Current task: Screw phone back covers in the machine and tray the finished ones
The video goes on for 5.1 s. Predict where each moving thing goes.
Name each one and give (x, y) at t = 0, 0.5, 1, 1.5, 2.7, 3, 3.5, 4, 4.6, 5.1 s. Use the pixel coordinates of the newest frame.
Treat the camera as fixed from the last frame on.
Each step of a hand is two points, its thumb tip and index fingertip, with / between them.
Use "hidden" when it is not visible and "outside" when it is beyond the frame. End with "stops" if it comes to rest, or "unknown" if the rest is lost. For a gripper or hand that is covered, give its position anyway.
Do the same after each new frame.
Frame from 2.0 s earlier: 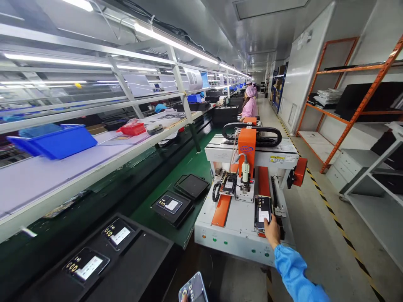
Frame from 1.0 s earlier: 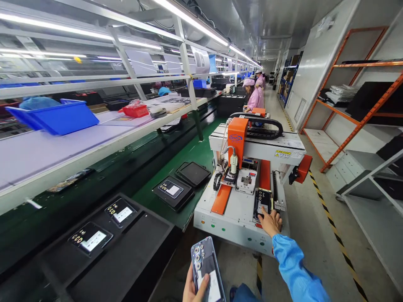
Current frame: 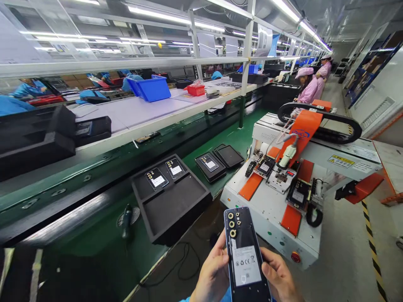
phone with exposed back and white label: (244, 256) (245, 257) (248, 257) (246, 252) (241, 256) (241, 257) (222, 245) (183, 212) (185, 189) (188, 188)
phone with exposed back and white label: (265, 166) (265, 166) (265, 166) (265, 166) (265, 166) (265, 166) (265, 166) (265, 166) (252, 182) (254, 185)
left hand: (228, 254)/(235, 224) (232, 251)/(234, 227) (234, 252)/(236, 226) (234, 256)/(230, 229) (229, 253)/(226, 228) (230, 257)/(226, 230) (212, 245)/(212, 227) (178, 213)/(177, 208) (183, 188)/(183, 185) (187, 185)/(182, 187)
right hand: (263, 265)/(244, 253) (264, 262)/(248, 252) (267, 262)/(252, 251) (250, 267)/(251, 238) (272, 255)/(263, 251) (263, 264)/(255, 266) (238, 257)/(235, 260) unknown

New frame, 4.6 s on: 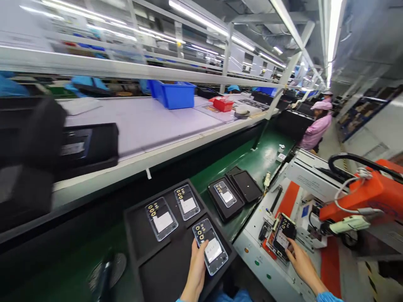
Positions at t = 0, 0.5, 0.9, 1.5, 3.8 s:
phone with exposed back and white label: (210, 246) (209, 240) (205, 237) stops
phone with exposed back and white label: (284, 234) (285, 231) (292, 223) hidden hidden
phone with exposed back and white label: (225, 193) (225, 193) (225, 193) (225, 193) (282, 231)
phone with exposed back and white label: (161, 218) (161, 218) (165, 212) (173, 210) (187, 190)
shallow black tray: (226, 197) (226, 197) (226, 197) (226, 197) (218, 190)
left hand: (206, 240)/(202, 232) (209, 234)/(198, 231) (172, 212)/(151, 216) (163, 206)/(162, 202) (220, 194)/(218, 196)
right hand: (286, 249)/(283, 239) (284, 255)/(281, 242) (293, 247)/(292, 240) unknown

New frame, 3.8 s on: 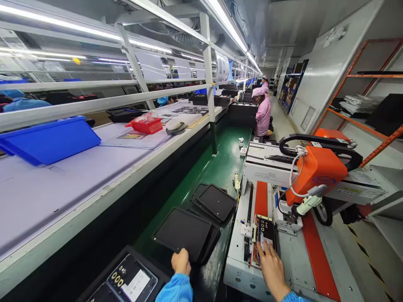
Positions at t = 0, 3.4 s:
shallow black tray: (183, 232) (201, 194)
left hand: (185, 239)/(184, 241) (190, 291)/(193, 278)
right hand: (268, 257)/(257, 244) (204, 201)/(201, 189)

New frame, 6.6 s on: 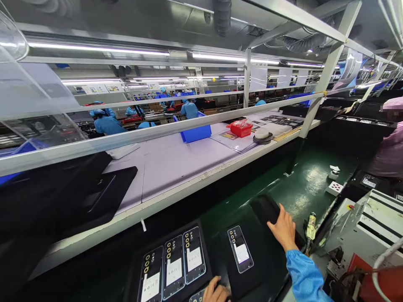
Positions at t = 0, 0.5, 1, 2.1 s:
right hand: (271, 220)/(280, 205) (270, 224)/(270, 209) stops

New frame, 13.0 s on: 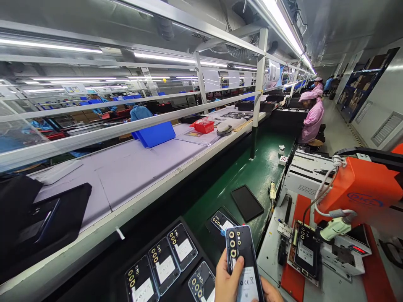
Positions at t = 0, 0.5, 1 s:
phone with exposed back and white label: (243, 264) (246, 268) (253, 276)
left hand: (238, 255)/(236, 245) (241, 261)/(237, 247) (236, 279)/(243, 258)

